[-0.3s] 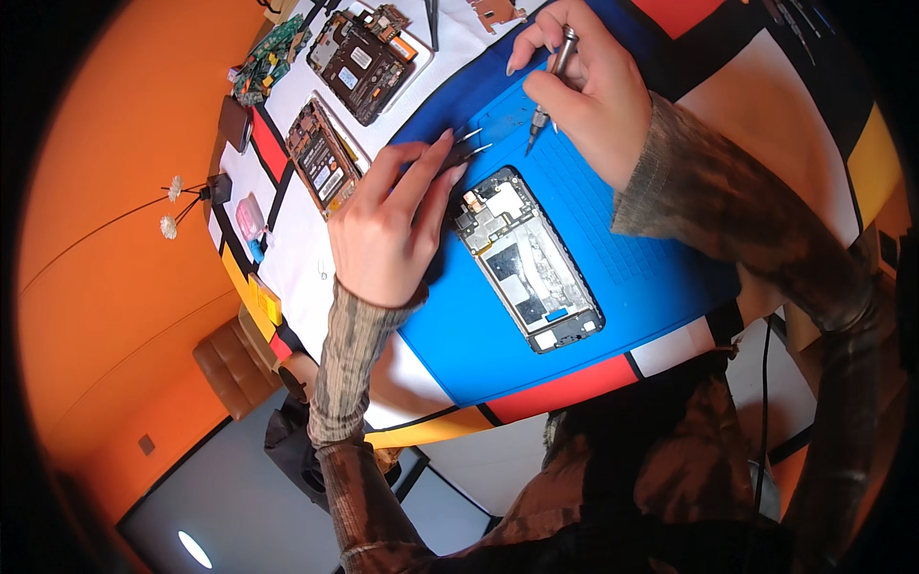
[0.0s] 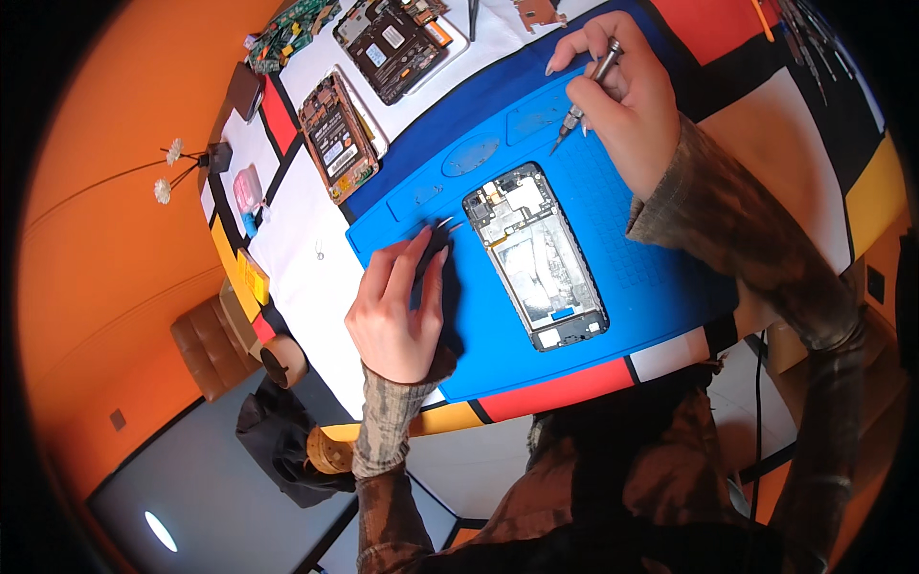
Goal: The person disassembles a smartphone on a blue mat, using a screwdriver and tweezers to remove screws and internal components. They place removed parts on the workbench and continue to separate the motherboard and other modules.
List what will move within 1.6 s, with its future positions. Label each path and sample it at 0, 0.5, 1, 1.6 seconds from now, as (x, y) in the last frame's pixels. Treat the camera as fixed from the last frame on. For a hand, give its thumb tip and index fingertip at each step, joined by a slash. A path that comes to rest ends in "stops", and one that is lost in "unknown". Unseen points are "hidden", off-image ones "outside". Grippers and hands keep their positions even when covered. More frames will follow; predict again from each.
curved metal tweezers: (442, 230) (421, 283) stops
silver precision screwdriver: (589, 92) (590, 91) (587, 100) (491, 156)
left hand: (436, 256)/(426, 230) outside/(539, 566) (451, 542)/(503, 556) (453, 546)/(479, 547)
right hand: (579, 83)/(587, 58) (581, 77)/(588, 50) (582, 76)/(587, 49) (492, 155)/(479, 119)

